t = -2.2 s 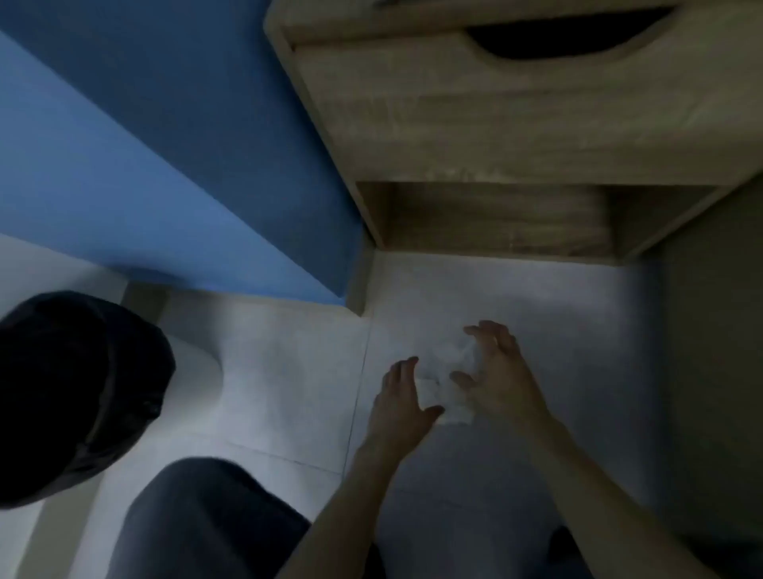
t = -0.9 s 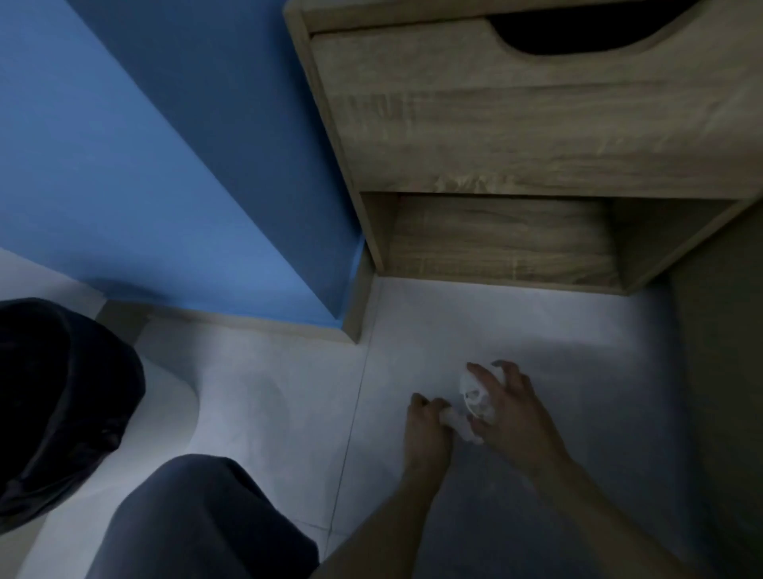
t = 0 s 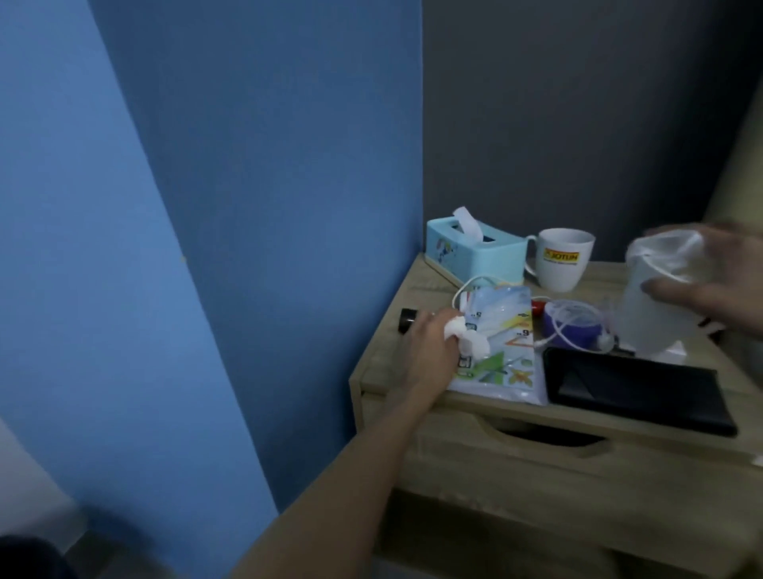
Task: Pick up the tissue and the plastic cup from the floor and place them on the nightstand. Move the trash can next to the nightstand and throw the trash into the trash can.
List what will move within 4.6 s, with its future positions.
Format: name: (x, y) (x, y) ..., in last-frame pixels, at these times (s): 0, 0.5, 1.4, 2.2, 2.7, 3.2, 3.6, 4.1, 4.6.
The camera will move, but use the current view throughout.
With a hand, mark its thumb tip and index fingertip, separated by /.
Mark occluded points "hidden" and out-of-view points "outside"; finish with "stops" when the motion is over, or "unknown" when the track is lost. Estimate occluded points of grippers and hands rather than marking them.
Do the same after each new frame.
crumpled white tissue: (467, 338) (528, 340) (670, 344) (670, 345) (676, 316) stops
clear plastic cup stuffed with tissue: (658, 293) (711, 297) (649, 293) (658, 299) stops
trash can with black liner: (30, 561) (30, 561) (30, 561) (30, 561) (30, 561) (30, 561) (30, 561) (30, 561) outside
right hand: (620, 286)/(624, 247) (669, 284)/(690, 265) (642, 284)/(657, 256) (648, 306)/(668, 259) (701, 287)/(681, 240) outside unknown

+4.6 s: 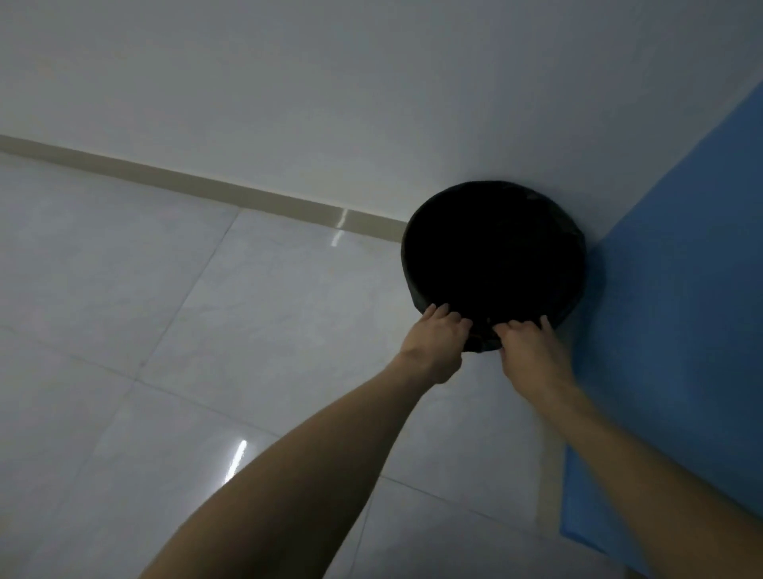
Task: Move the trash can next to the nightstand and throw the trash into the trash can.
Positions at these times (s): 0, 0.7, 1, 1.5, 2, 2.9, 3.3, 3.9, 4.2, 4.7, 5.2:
trash can with black liner: (494, 265) (491, 451) outside outside outside outside stops
left hand: (452, 339)/(467, 316) (416, 541)/(438, 526) outside outside outside unknown
right hand: (510, 341)/(498, 329) outside outside outside outside unknown

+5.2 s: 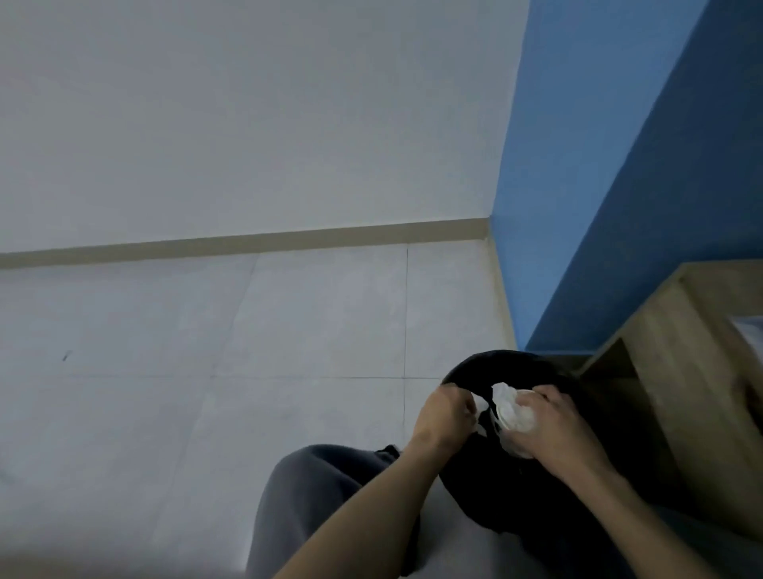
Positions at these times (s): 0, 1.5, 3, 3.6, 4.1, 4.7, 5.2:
clear plastic cup stuffed with tissue: (515, 418) hidden (522, 452) stops
trash can with black liner: (515, 439) (515, 439) (515, 439) (515, 439) (513, 411) (466, 285) (455, 244)
colorful scissors package: hidden outside (492, 440) (485, 450) (435, 270) stops
left hand: (464, 411)/(467, 415) outside (475, 455)/(470, 451) (487, 457)/(471, 435) (508, 486)/(493, 451) (458, 322)/(458, 309) (446, 308)/(453, 267)
right hand: (499, 426)/(511, 389) outside (525, 522)/(516, 468) (539, 536)/(514, 487) (534, 487)/(516, 451) (482, 346)/(485, 314) (475, 297)/(470, 259)

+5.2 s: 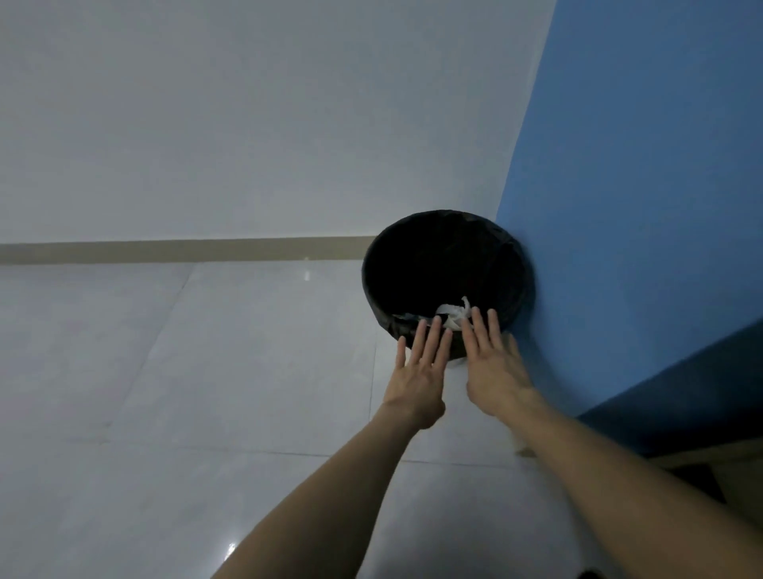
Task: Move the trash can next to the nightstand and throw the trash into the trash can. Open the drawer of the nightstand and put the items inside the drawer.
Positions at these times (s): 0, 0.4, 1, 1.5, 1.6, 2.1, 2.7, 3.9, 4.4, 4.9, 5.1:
left hand: (429, 388)/(443, 325) (507, 440)/(524, 359) unknown
right hand: (476, 373)/(469, 312) (517, 418)/(517, 335) unknown

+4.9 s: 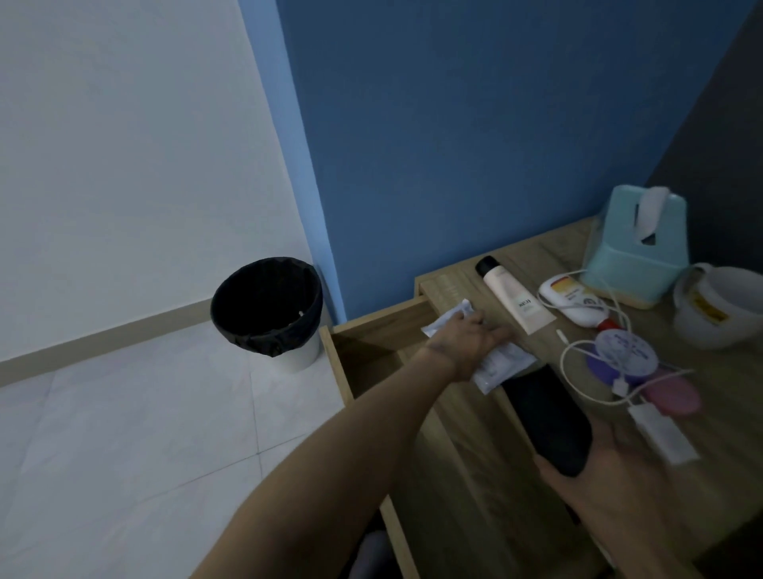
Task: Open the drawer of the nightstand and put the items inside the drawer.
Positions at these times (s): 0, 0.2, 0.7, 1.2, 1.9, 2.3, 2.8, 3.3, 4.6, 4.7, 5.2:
white wipes packet: (480, 349) (462, 352) (397, 405) (397, 405) (400, 387) stops
long black wallet: (552, 420) (534, 420) (423, 462) (424, 467) hidden hidden hidden hidden hidden (438, 450) (438, 450)
cream tube with black cap: (514, 295) (514, 295) (514, 295) (514, 295) (509, 284) (488, 284) (486, 290) (493, 292) (418, 387) (420, 406) (416, 389)
white bottle with red cap: (577, 302) (577, 302) (577, 302) (577, 302) (565, 293) (577, 309) (585, 323) (580, 315) (454, 458) (447, 482) (429, 485)
left hand: (472, 355)/(505, 324) (456, 362)/(484, 327) (415, 404)/(413, 391) (415, 413)/(419, 392) (553, 335)/(547, 300) (525, 319)/(507, 311) (501, 331)/(486, 290) (504, 332)/(487, 289) (420, 397)/(419, 367) (423, 405)/(423, 391) (434, 401)/(421, 389)
right hand: (525, 467)/(571, 422) (507, 470)/(558, 420) (413, 491)/(448, 446) (420, 484)/(444, 446) (575, 296)/(578, 281) (562, 323)/(595, 291) (578, 321)/(599, 317) (570, 327)/(584, 304) (431, 477)/(468, 439) (427, 500)/(466, 460) (435, 485)/(454, 457)

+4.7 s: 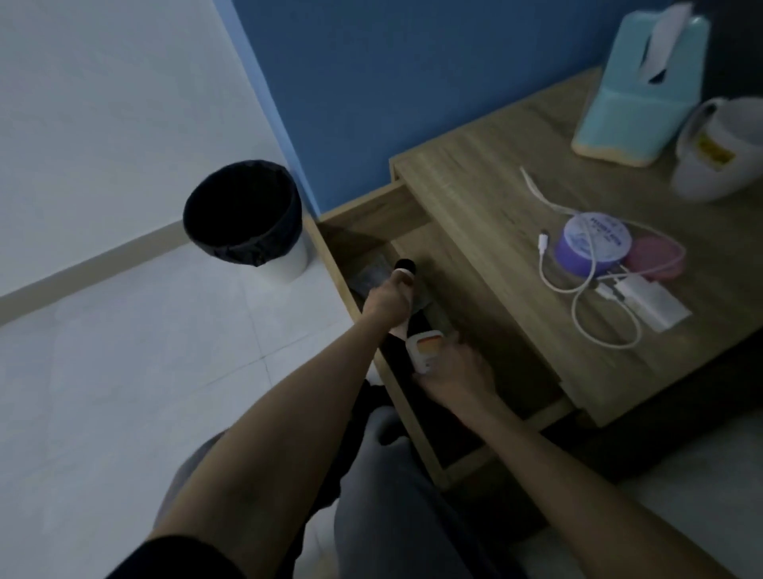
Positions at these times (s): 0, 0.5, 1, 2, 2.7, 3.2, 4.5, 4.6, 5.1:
wooden nightstand drawer: (376, 352) (376, 352) (376, 352) (376, 352) (376, 352) (376, 352) (376, 352) (376, 352) (384, 332)
cream tube with black cap: (402, 293) (398, 278) (403, 262) (403, 262) (403, 262) (403, 262) (403, 262) (403, 262) hidden
white bottle with red cap: (429, 357) (413, 360) (425, 369) stops
round purple jar: (594, 244) (594, 244) (594, 244) (485, 191) (411, 291) hidden (398, 308) stops
white charger plug: (652, 302) (652, 302) (652, 302) (614, 280) hidden hidden hidden hidden hidden
round pink container: (655, 255) (655, 255) (655, 255) (655, 255) (655, 255) (655, 255) (664, 228) (654, 217) (419, 263)
left hand: (405, 291)/(405, 280) (416, 288)/(404, 279) (547, 238)/(558, 217) (502, 219)/(472, 169) (410, 299)/(413, 255) (398, 301)/(403, 255) (564, 246)/(580, 194) (540, 239)/(553, 186) (374, 268)/(370, 230)
right hand: (409, 373)/(447, 336) (417, 360)/(436, 336) (671, 278)/(708, 262) (602, 304)/(618, 277) (428, 347)/(429, 330) (415, 358)/(417, 336) (632, 239)/(683, 215) (618, 231)/(667, 204) (406, 296)/(416, 246)

